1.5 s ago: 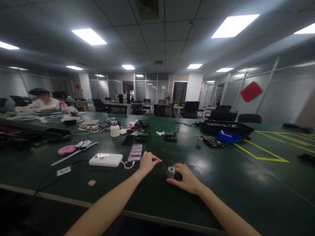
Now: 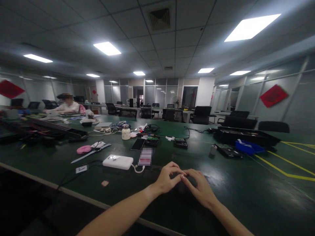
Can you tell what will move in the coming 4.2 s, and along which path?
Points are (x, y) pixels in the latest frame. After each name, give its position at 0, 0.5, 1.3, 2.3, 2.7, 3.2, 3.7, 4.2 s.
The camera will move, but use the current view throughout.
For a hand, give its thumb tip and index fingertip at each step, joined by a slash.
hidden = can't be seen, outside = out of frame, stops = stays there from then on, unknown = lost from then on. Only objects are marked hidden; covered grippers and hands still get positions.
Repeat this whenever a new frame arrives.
left hand: (183, 175)/(186, 174) (188, 190)/(185, 172) (189, 193)/(184, 171) (188, 193)/(183, 173) (185, 168)/(183, 164) (185, 176)/(184, 174) (184, 178)/(184, 176) (178, 164)/(178, 164)
right hand: (183, 177)/(180, 176) (182, 176)/(181, 179) (193, 173)/(193, 173) (184, 175)/(181, 175) (181, 176)/(179, 176) (183, 178)/(180, 180) (181, 188)/(179, 176) (180, 188)/(179, 180)

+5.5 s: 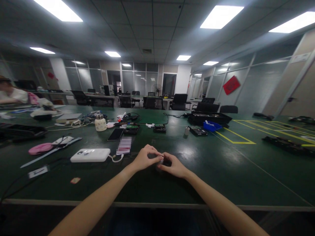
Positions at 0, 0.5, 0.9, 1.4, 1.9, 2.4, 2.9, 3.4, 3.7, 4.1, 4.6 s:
left hand: (162, 158)/(163, 156) (162, 157)/(163, 155) (162, 156)/(163, 156) (161, 158)/(163, 156) (154, 152)/(156, 145) (157, 150)/(156, 155) (156, 151)/(154, 158) (156, 150)/(155, 158) (161, 154)/(159, 153) (160, 157)/(160, 155) (155, 143)/(155, 142)
right hand: (159, 167)/(159, 161) (158, 167)/(156, 157) (159, 167)/(156, 157) (159, 165)/(157, 160) (160, 157)/(159, 155) (168, 147)/(169, 148) (169, 148)/(168, 147) (161, 156)/(159, 156) (161, 158)/(159, 156) (158, 167)/(159, 160) (158, 169)/(160, 160)

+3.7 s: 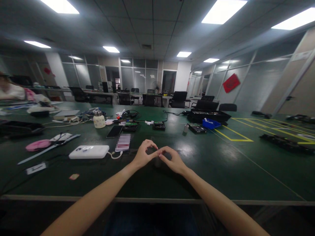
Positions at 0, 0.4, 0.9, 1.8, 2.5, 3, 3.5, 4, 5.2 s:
left hand: (159, 151)/(157, 150) (159, 153)/(159, 152) (154, 140)/(153, 139) (158, 152)/(158, 152) (154, 144)/(158, 145) (152, 144)/(156, 144) (150, 147)/(155, 148) (149, 148)/(151, 153) (159, 155)/(159, 153)
right hand: (159, 155)/(158, 153) (157, 163)/(158, 156) (157, 166)/(158, 157) (159, 160)/(158, 158) (162, 154)/(159, 152) (162, 143)/(161, 143) (165, 146)/(165, 146) (163, 144)/(161, 144) (157, 164)/(158, 156)

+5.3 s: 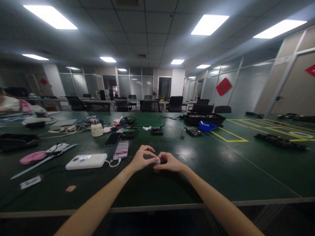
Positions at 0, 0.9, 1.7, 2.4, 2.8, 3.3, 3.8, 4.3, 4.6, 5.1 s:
left hand: (158, 159)/(157, 158) (155, 154)/(156, 153) (156, 157)/(158, 155) (146, 152)/(148, 160) (147, 153)/(148, 161) (148, 153)/(150, 160) (158, 159)/(158, 158) (147, 151)/(147, 150) (147, 151)/(148, 151) (158, 158)/(157, 158)
right hand: (156, 170)/(158, 162) (157, 170)/(159, 161) (157, 167)/(157, 160) (166, 149)/(166, 149) (165, 147)/(164, 147) (157, 159)/(155, 157) (156, 169)/(153, 158) (156, 169)/(154, 161) (156, 170)/(154, 161) (158, 171)/(156, 162)

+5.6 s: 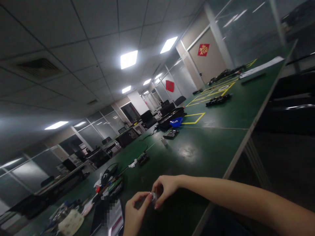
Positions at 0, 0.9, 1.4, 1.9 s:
left hand: (151, 195)/(152, 197) (134, 192)/(138, 187) (131, 197)/(137, 204) (131, 196)/(137, 204)
right hand: (158, 210)/(153, 200) (146, 198)/(146, 197) (155, 175)/(156, 175) (146, 192)/(145, 192)

